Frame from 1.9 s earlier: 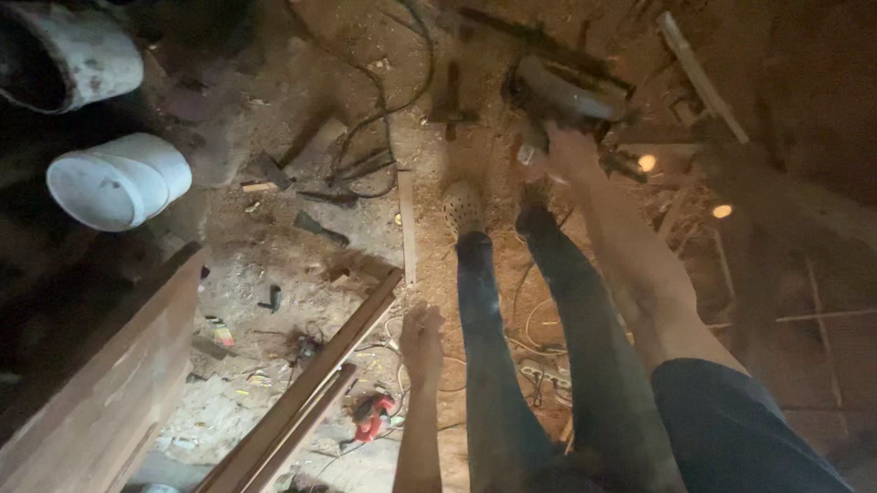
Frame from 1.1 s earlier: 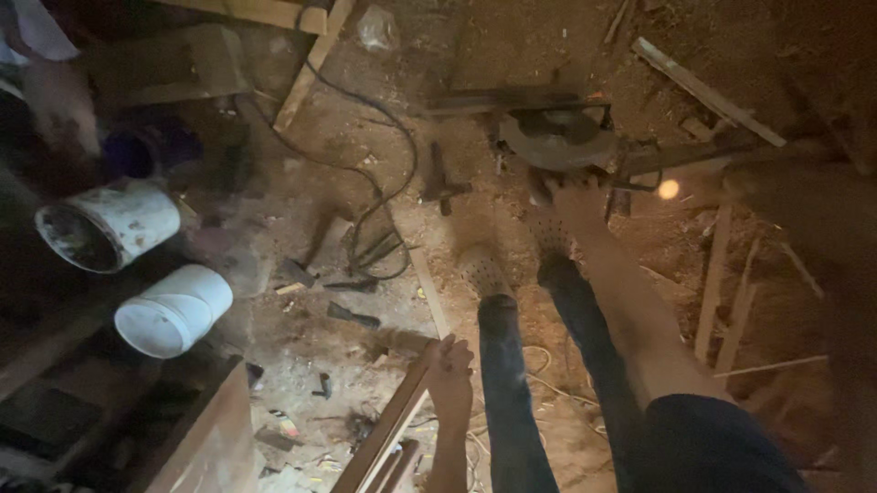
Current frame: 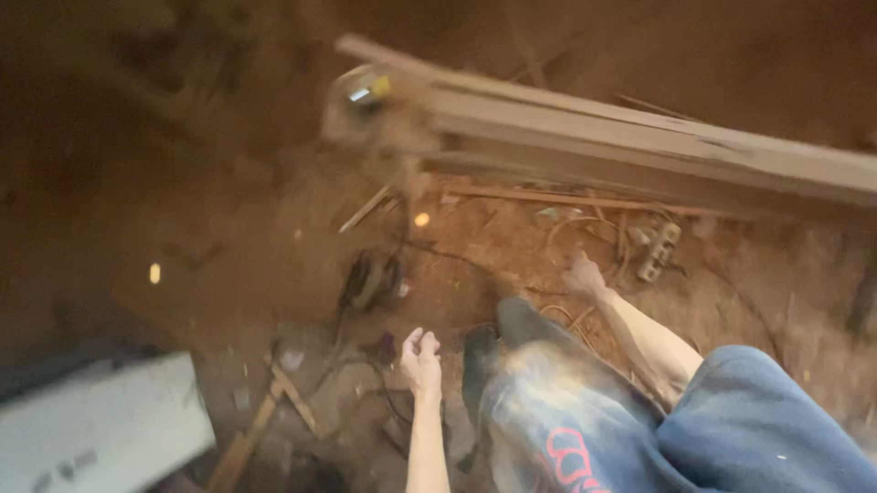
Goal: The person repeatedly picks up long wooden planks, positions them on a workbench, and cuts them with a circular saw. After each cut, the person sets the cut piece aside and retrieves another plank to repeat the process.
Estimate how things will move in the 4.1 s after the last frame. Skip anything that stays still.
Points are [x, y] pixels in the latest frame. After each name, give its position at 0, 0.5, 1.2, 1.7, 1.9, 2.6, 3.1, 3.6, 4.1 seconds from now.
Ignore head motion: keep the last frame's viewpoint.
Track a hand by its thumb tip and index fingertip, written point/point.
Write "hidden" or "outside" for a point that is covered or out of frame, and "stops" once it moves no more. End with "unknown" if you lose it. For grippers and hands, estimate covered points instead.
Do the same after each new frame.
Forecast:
long tan grooved plank: [644, 140] [644, 140] [659, 238] [661, 235] [685, 228] [757, 259] [769, 221] [645, 269] [698, 449]
left hand: [428, 335]/[422, 328] [622, 240]/[613, 237] [671, 206]/[661, 209] [764, 232]/[770, 181] [779, 237]/[778, 178] outside/[817, 222] [838, 293]/[752, 279] [706, 361]/[639, 363] [752, 456]/[708, 470]
right hand: [550, 261]/[554, 252] [840, 181]/[820, 206] [807, 229]/[796, 226] [769, 244]/[770, 243] [799, 243]/[785, 238] outside outside [846, 259]/[739, 194] [766, 454]/[632, 440]

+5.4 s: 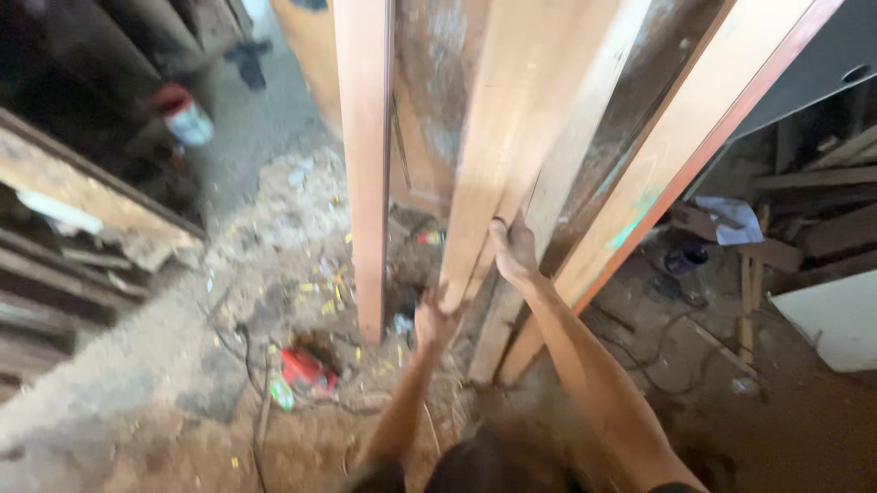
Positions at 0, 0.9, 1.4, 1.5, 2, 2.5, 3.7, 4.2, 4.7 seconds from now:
long tan grooved plank: [500, 164] [523, 81] [523, 81] [523, 81] [523, 81] [523, 81] hidden hidden hidden
pale plank with blue line and nail holes: [565, 171] [550, 174] [543, 187] [545, 203] [536, 264] outside outside outside outside
left hand: [470, 302]/[444, 285] [463, 358]/[448, 354] [508, 305]/[486, 290] [520, 272]/[492, 250] [556, 320]/[511, 306] outside outside outside outside
right hand: [493, 218]/[498, 204] [552, 153]/[582, 155] [538, 213]/[552, 203] [540, 235]/[550, 221] [548, 319]/[535, 297] outside outside outside outside

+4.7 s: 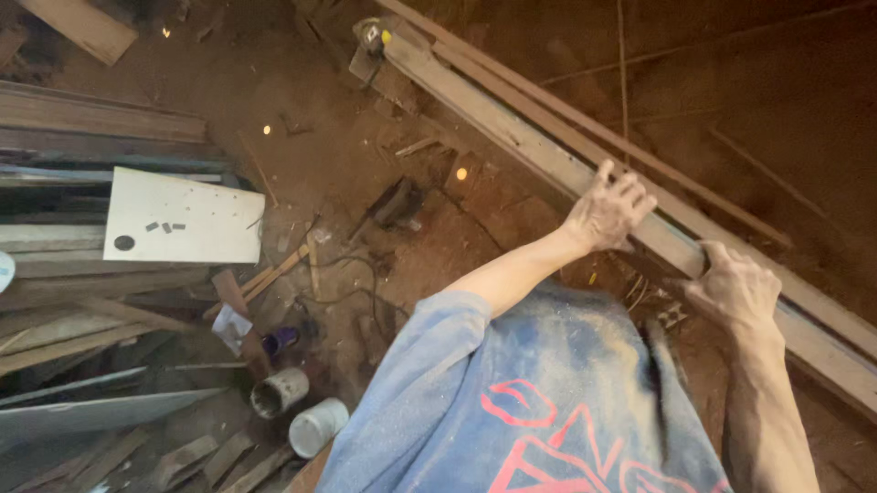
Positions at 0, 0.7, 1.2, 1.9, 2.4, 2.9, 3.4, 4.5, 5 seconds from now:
pale plank with blue line and nail holes: [651, 230] [666, 256] [679, 279] [739, 308] [743, 307] [685, 288] [623, 237] [524, 262] [524, 257]
long thin wooden offcut strip: [678, 212] [678, 212] [750, 256] outside outside hidden hidden hidden hidden
left hand: [639, 247]/[653, 197] [654, 272]/[669, 245] [619, 264]/[649, 238] [646, 270]/[673, 235] [642, 255]/[670, 228] [584, 260]/[573, 226] [424, 327]/[417, 321] [370, 305]/[364, 306] [470, 268]/[469, 271]
right hand: [666, 282]/[704, 248] [703, 305]/[724, 268] [692, 250]/[711, 270] [727, 318]/[775, 304] [711, 316]/[772, 295] [670, 309]/[733, 289] [580, 294]/[585, 288] [524, 262]/[556, 237] [519, 266]/[538, 245]

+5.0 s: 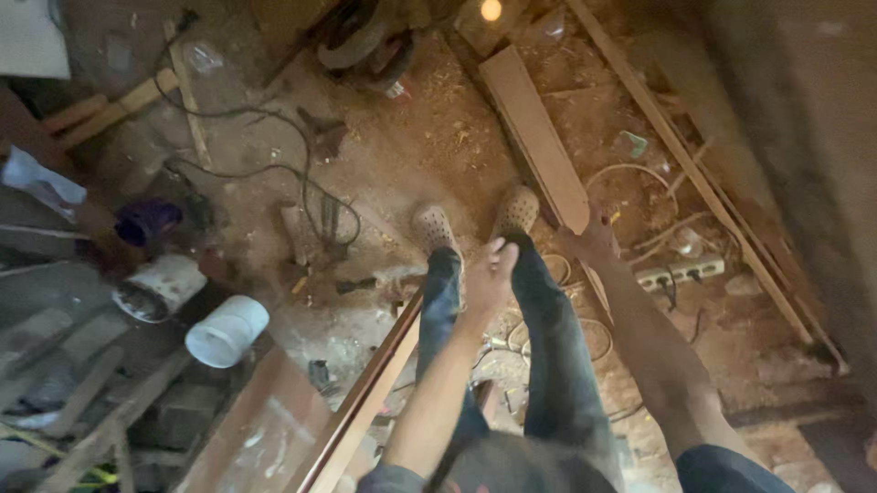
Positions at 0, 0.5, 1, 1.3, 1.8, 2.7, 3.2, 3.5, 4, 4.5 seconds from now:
pale plank with blue line and nail holes: [575, 219] [563, 189] [539, 194] [540, 250] outside [682, 482] outside outside outside outside
left hand: [512, 250]/[500, 242] [489, 216]/[484, 213] [490, 222]/[480, 217] [487, 250]/[458, 230] outside/[623, 474] outside outside outside outside outside
right hand: [563, 231]/[596, 198] [544, 167]/[575, 137] [524, 192]/[544, 172] [530, 246]/[545, 235] [599, 463]/[618, 460] [684, 454]/[673, 439] outside outside outside outside

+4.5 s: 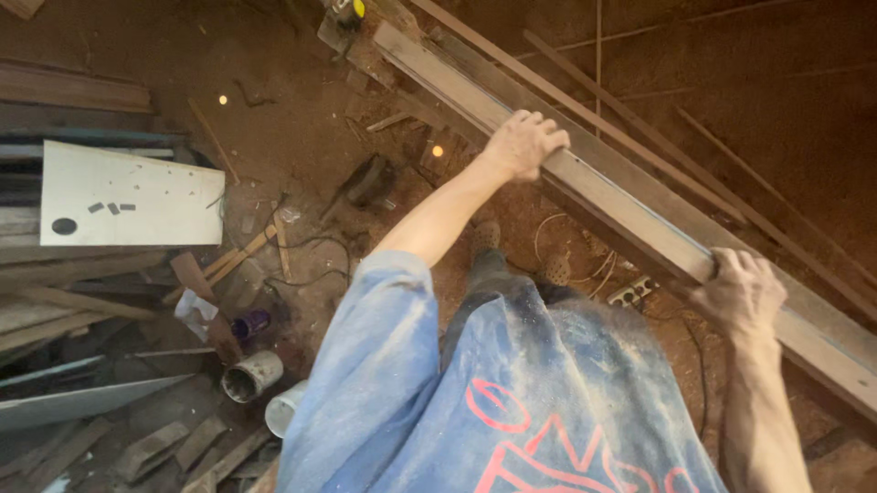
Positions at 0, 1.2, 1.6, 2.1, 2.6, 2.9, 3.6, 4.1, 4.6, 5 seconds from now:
red and grey circular saw: [367, 181] [367, 181] [367, 181] [367, 181] [367, 181] [365, 178] [356, 192] [356, 301] outside outside
pale plank with blue line and nail holes: [630, 216] [621, 251] [652, 237] [671, 140] stops
left hand: [537, 167]/[563, 144] [567, 204]/[591, 152] [506, 198]/[485, 169] [351, 281]/[341, 281] [365, 293]/[367, 293] [405, 328]/[405, 337] [295, 235]/[296, 233] [330, 172]/[334, 160] [504, 314]/[510, 294] [616, 372]/[617, 352]
right hand: [670, 293]/[716, 262] [679, 306]/[732, 242] [664, 257]/[691, 241] [457, 245]/[466, 233] [386, 199]/[386, 189] [381, 196]/[380, 189] [345, 222]/[350, 208] [322, 310]/[348, 301] outside outside

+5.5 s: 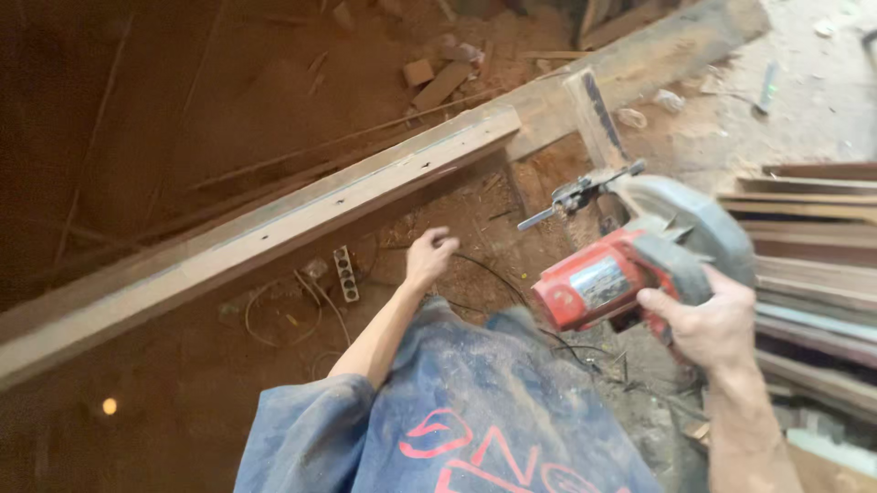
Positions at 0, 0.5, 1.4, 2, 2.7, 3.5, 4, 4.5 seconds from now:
red and grey circular saw: [644, 257] [622, 96] [593, 87] [575, 101] [553, 115] [523, 132] [500, 145] [476, 173]
left hand: [454, 242]/[444, 230] [530, 152]/[477, 158] [525, 134]/[470, 156] [506, 145]/[459, 162] [487, 157]/[448, 170] [458, 175]/[421, 182] [444, 182]/[390, 197] [412, 205]/[376, 209]
right hand: [642, 293]/[654, 277] [647, 138]/[631, 111] [644, 105]/[628, 93] [622, 115]/[603, 108] [604, 122]/[579, 117] [578, 132]/[549, 130] [557, 139]/[527, 142] [547, 163]/[523, 164]

